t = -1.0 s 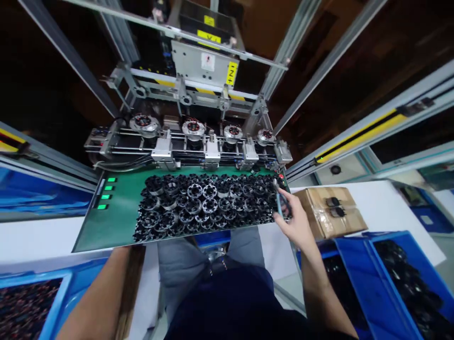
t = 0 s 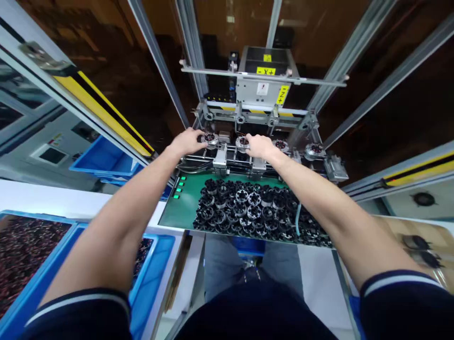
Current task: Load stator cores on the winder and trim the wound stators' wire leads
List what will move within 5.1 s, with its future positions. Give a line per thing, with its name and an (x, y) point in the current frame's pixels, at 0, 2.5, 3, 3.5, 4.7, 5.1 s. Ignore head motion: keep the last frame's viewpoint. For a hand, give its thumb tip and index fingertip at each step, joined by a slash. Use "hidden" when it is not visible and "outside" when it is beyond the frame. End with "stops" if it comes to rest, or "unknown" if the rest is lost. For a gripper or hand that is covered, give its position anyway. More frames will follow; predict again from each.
copper-wound stator: (209, 139) (177, 216) stops
copper-wound stator: (243, 142) (246, 142) (259, 141) (189, 193) (178, 209) (178, 209)
copper-wound stator: (281, 145) hidden (289, 144) (260, 148) (188, 207) (188, 207)
copper-wound stator: (315, 150) (313, 152) (314, 149) hidden (183, 217) (183, 217)
right hand: (248, 152)/(248, 141) (310, 162)/(313, 164) (314, 162)/(315, 164) (258, 160)/(258, 156) (220, 275)/(211, 275) (405, 267)/(393, 257)

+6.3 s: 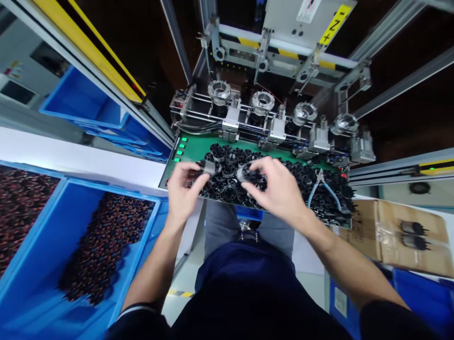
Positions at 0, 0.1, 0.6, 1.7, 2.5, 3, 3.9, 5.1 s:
black and silver stator core: (206, 168) (198, 147) (232, 110) (263, 126) (277, 141) (248, 109) (227, 99) (175, 156)
black and silver stator core: (248, 174) (272, 148) (284, 125) (339, 139) (326, 139) (297, 114) (283, 96) (257, 99)
left hand: (208, 174)/(199, 166) (199, 153)/(191, 139) (243, 113)/(230, 102) (270, 122)/(263, 118) (296, 132)/(285, 135) (258, 119)/(250, 106) (238, 109)/(228, 92) (183, 165)/(201, 171)
right hand: (245, 181)/(249, 171) (263, 159)/(275, 139) (275, 132)/(281, 120) (335, 134)/(329, 141) (318, 148)/(310, 133) (288, 126)/(290, 110) (274, 107)/(281, 92) (257, 127)/(260, 95)

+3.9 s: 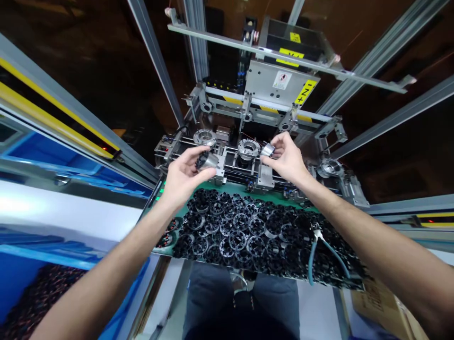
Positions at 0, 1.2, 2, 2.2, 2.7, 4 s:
black and silver stator core: (206, 162) (147, 254) (203, 134) (203, 132) (204, 139) (207, 137)
black and silver stator core: (269, 151) (248, 147) stops
black and silver stator core: hidden hidden hidden hidden (166, 256) (274, 166)
left hand: (220, 170)/(211, 150) (143, 252)/(174, 241) (149, 260)/(173, 248) (147, 268)/(165, 260) (178, 249)/(176, 238) (284, 181)/(274, 159)
right hand: (260, 159)/(267, 144) (246, 173)/(247, 143) (204, 140)/(202, 129) (204, 143)/(203, 132) (205, 157)/(204, 133) (335, 181)/(343, 165)

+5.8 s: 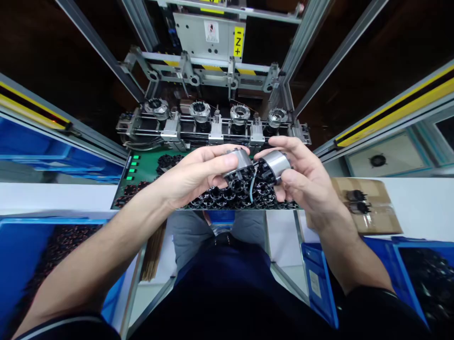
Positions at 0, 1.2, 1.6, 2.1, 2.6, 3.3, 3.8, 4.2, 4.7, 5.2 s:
black and silver stator core: (238, 163) (216, 123) (218, 158) (187, 179) (198, 170) (223, 128) (242, 107) (240, 107) (237, 112) (239, 112)
black and silver stator core: (275, 166) (258, 125) (286, 101) (282, 109) (281, 108) (272, 110) (272, 110) (272, 110) (272, 110) (279, 114)
left hand: (253, 159)/(249, 155) (228, 132)/(220, 122) (224, 164)/(218, 151) (194, 182)/(179, 173) (198, 169)/(192, 163) (212, 141)/(207, 132) (167, 121)/(149, 97) (163, 128)/(149, 97) (159, 128)/(149, 97) (203, 129)/(197, 104)
right hand: (277, 175)/(270, 147) (254, 135)/(257, 124) (277, 110)/(284, 94) (278, 122)/(276, 107) (273, 116)/(276, 107) (226, 139)/(220, 122) (241, 116)/(236, 105) (242, 116)/(237, 105) (244, 135)/(241, 107) (282, 133)/(279, 110)

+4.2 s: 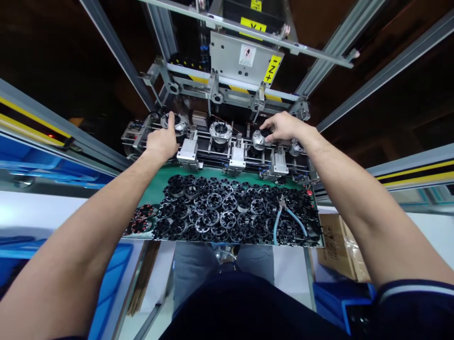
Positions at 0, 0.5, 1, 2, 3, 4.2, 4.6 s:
blue-handled wire cutters: (285, 215) (285, 215) (285, 215) (285, 215) (285, 215) (315, 319) (248, 306)
copper-wound stator: hidden hidden hidden (111, 236) (134, 297) (204, 306) (210, 307)
left hand: (179, 146)/(169, 112) (176, 146)/(169, 112) (224, 153)/(221, 126) (117, 241)/(110, 224) (133, 297)/(137, 281) (225, 315)/(210, 312) (229, 317)/(216, 309)
right hand: (265, 142)/(260, 129) (264, 160)/(264, 132) (304, 164)/(302, 140) (319, 231)/(319, 212) (315, 228)/(312, 214) (351, 327)/(315, 273) (222, 314)/(219, 305)

